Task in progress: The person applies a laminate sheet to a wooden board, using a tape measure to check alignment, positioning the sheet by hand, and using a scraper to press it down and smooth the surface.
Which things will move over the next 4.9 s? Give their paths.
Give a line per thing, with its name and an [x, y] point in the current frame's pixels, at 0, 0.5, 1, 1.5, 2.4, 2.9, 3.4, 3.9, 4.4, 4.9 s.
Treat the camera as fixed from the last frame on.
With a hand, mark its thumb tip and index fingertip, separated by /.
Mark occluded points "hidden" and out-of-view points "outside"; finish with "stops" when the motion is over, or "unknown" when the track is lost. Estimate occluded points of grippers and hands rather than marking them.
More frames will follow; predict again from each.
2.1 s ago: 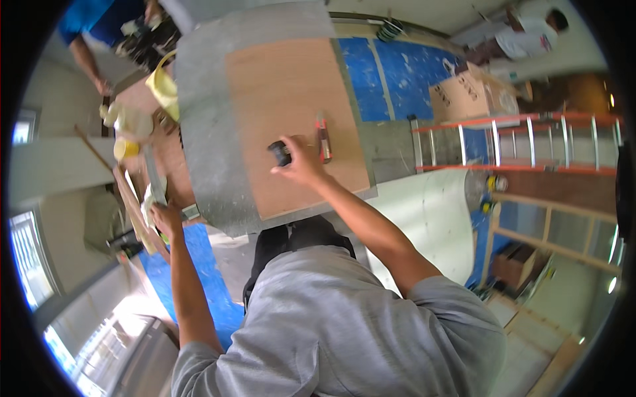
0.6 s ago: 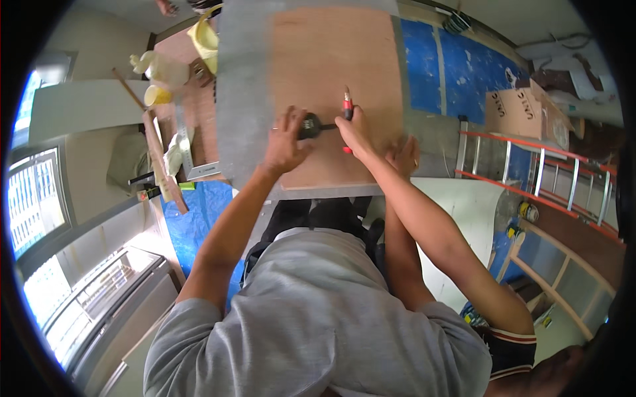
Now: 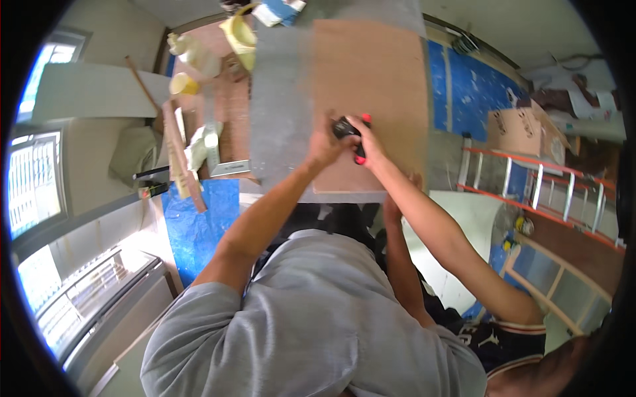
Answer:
black tape measure: [343, 128] [418, 149] stops
brown plywood board: [370, 101] [363, 108] [362, 102] [362, 106] [371, 106] [374, 108] [374, 110] [379, 118] [366, 114] [367, 113]
gray laminate sheet: [333, 94] [333, 94] [352, 85] [349, 87] [358, 87] [362, 89] [360, 90] [364, 102] [348, 100] [348, 95]
left hand: [357, 140]/[330, 110] [322, 132]/[308, 112] [309, 135]/[303, 124] [302, 137]/[299, 125] [292, 140]/[290, 126] [296, 141]/[292, 129] [297, 138]/[293, 126] [289, 131]/[287, 121] [289, 128]/[290, 125] [312, 137]/[303, 115]
right hand: [351, 117]/[351, 122] [406, 171]/[421, 166] [406, 152]/[420, 152] [418, 139]/[425, 137] [416, 140]/[422, 135] [416, 145]/[422, 140] [416, 147]/[424, 140] [409, 181]/[415, 173] [401, 188]/[399, 185] [378, 183]/[376, 183]

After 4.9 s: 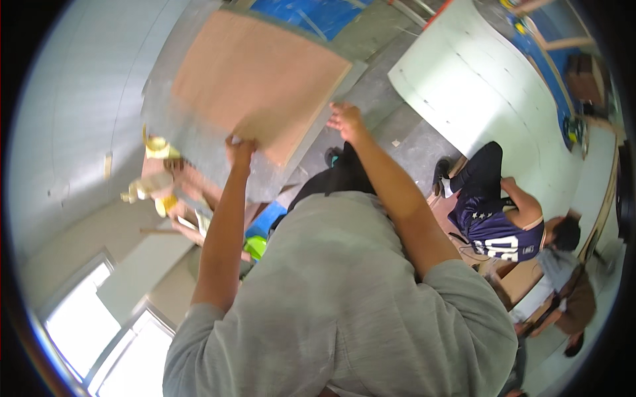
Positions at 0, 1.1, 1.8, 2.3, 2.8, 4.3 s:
brown plywood board: [258, 81] [252, 82] [245, 66] [245, 66] [248, 74] [233, 71]
gray laminate sheet: [238, 89] [239, 99] [233, 84] [231, 87] [237, 96] [221, 93]
left hand: [252, 138]/[235, 134] [274, 158]/[252, 145] [292, 142]/[294, 139] [282, 148]/[288, 150] [258, 139]/[252, 144] [264, 139]/[254, 143]
right hand: [331, 104]/[332, 105] [304, 105]/[309, 112] [324, 90]/[325, 94] [322, 85]/[334, 89] [318, 52]/[322, 48] [327, 53]/[330, 48]

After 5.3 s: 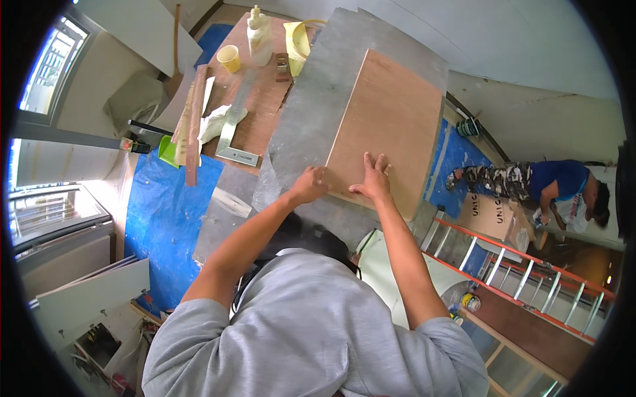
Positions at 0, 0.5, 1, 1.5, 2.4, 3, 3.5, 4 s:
brown plywood board: [388, 129] [383, 130] [376, 140] [372, 120] [387, 137] stops
left hand: [328, 188]/[324, 169] [287, 226]/[285, 218] [269, 298]/[270, 300] [305, 300]/[305, 301] [205, 199]/[205, 200] [258, 232]/[257, 234] [297, 218]/[291, 213] [279, 303]/[280, 305]
right hand: [353, 190]/[369, 153] [355, 192]/[372, 154] [356, 168]/[363, 148] [332, 156]/[324, 139] [413, 176]/[421, 173] [408, 164]/[407, 165] [416, 169]/[417, 169] [377, 142]/[375, 135]

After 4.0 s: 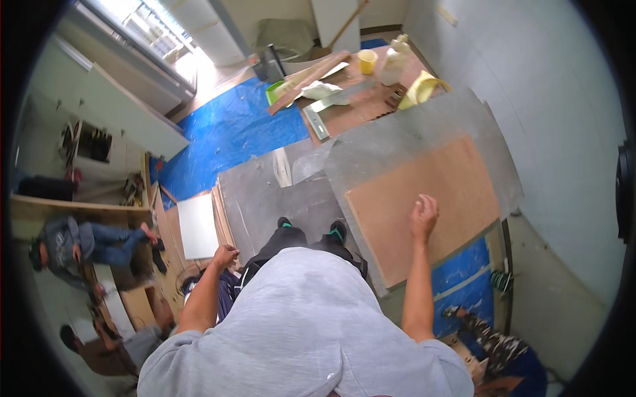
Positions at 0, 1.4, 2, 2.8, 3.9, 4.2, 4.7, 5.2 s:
brown plywood board: [427, 203] [427, 203] [433, 210] [426, 203] [398, 205] [396, 209] [399, 198] [402, 198]
left hand: [239, 251]/[237, 254] [242, 203]/[243, 203] [372, 195]/[371, 176] [381, 152]/[374, 164] [441, 131]/[435, 127] [429, 132]/[430, 131] [352, 123]/[350, 124] [335, 158]/[332, 151]
right hand: [420, 203]/[422, 197] [361, 231]/[363, 226] [406, 263]/[420, 269] [410, 248]/[412, 255] [352, 186]/[339, 170] [353, 196]/[341, 181] [369, 249]/[364, 243] [381, 280]/[406, 293]

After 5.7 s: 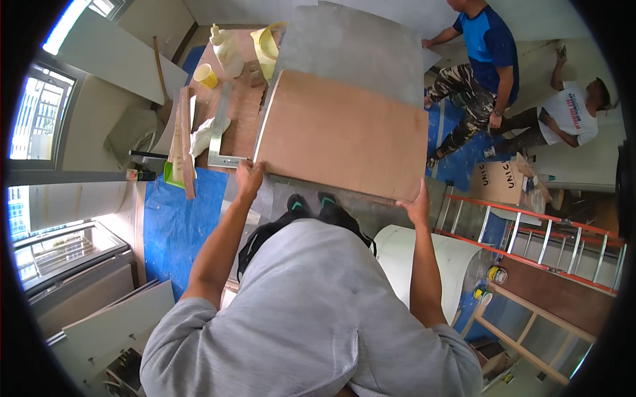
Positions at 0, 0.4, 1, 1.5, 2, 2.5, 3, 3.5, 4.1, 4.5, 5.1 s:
brown plywood board: [345, 133] [348, 130] [350, 134] [345, 132] [347, 131] [352, 133] [366, 91] [370, 80] [369, 110] [363, 112] [368, 117]
left hand: [261, 162]/[253, 167] [262, 160]/[257, 163] [262, 160]/[257, 167] [253, 159]/[252, 163] [259, 159]/[255, 169] [259, 135]/[262, 145] [275, 140]/[280, 128] [265, 70]/[261, 77] [312, 130]/[309, 141] [310, 133]/[302, 143] [320, 138]/[310, 138]
right hand: [399, 203]/[423, 179] [399, 196]/[422, 172] [396, 195]/[420, 175] [406, 194]/[428, 172] [399, 195]/[421, 175] [425, 171]/[427, 168] [442, 142]/[411, 117] [416, 119]/[401, 100] [397, 136]/[410, 133] [394, 140]/[405, 133] [406, 142]/[411, 133]

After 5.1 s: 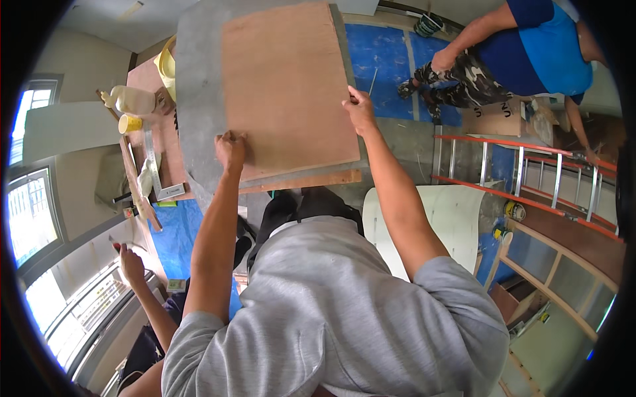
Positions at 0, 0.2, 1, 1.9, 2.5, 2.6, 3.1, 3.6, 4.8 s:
brown plywood board: [288, 89] [288, 84] [293, 88] [298, 86] [287, 97] [289, 99] [291, 106] [288, 109] [285, 90]
left hand: [242, 134]/[234, 138] [243, 132]/[233, 133] [221, 134]/[214, 129] [237, 171]/[227, 159] [248, 176]/[243, 154] [248, 174]/[243, 150] [243, 178]/[238, 152] [242, 179]/[237, 157] [236, 181]/[232, 160]
right hand: [342, 101]/[347, 87] [343, 101]/[348, 87] [353, 101]/[356, 88] [361, 105]/[367, 96] [360, 103]/[365, 92] [360, 103]/[366, 92] [353, 106]/[358, 96] [355, 106]/[365, 100] [338, 126]/[348, 111]

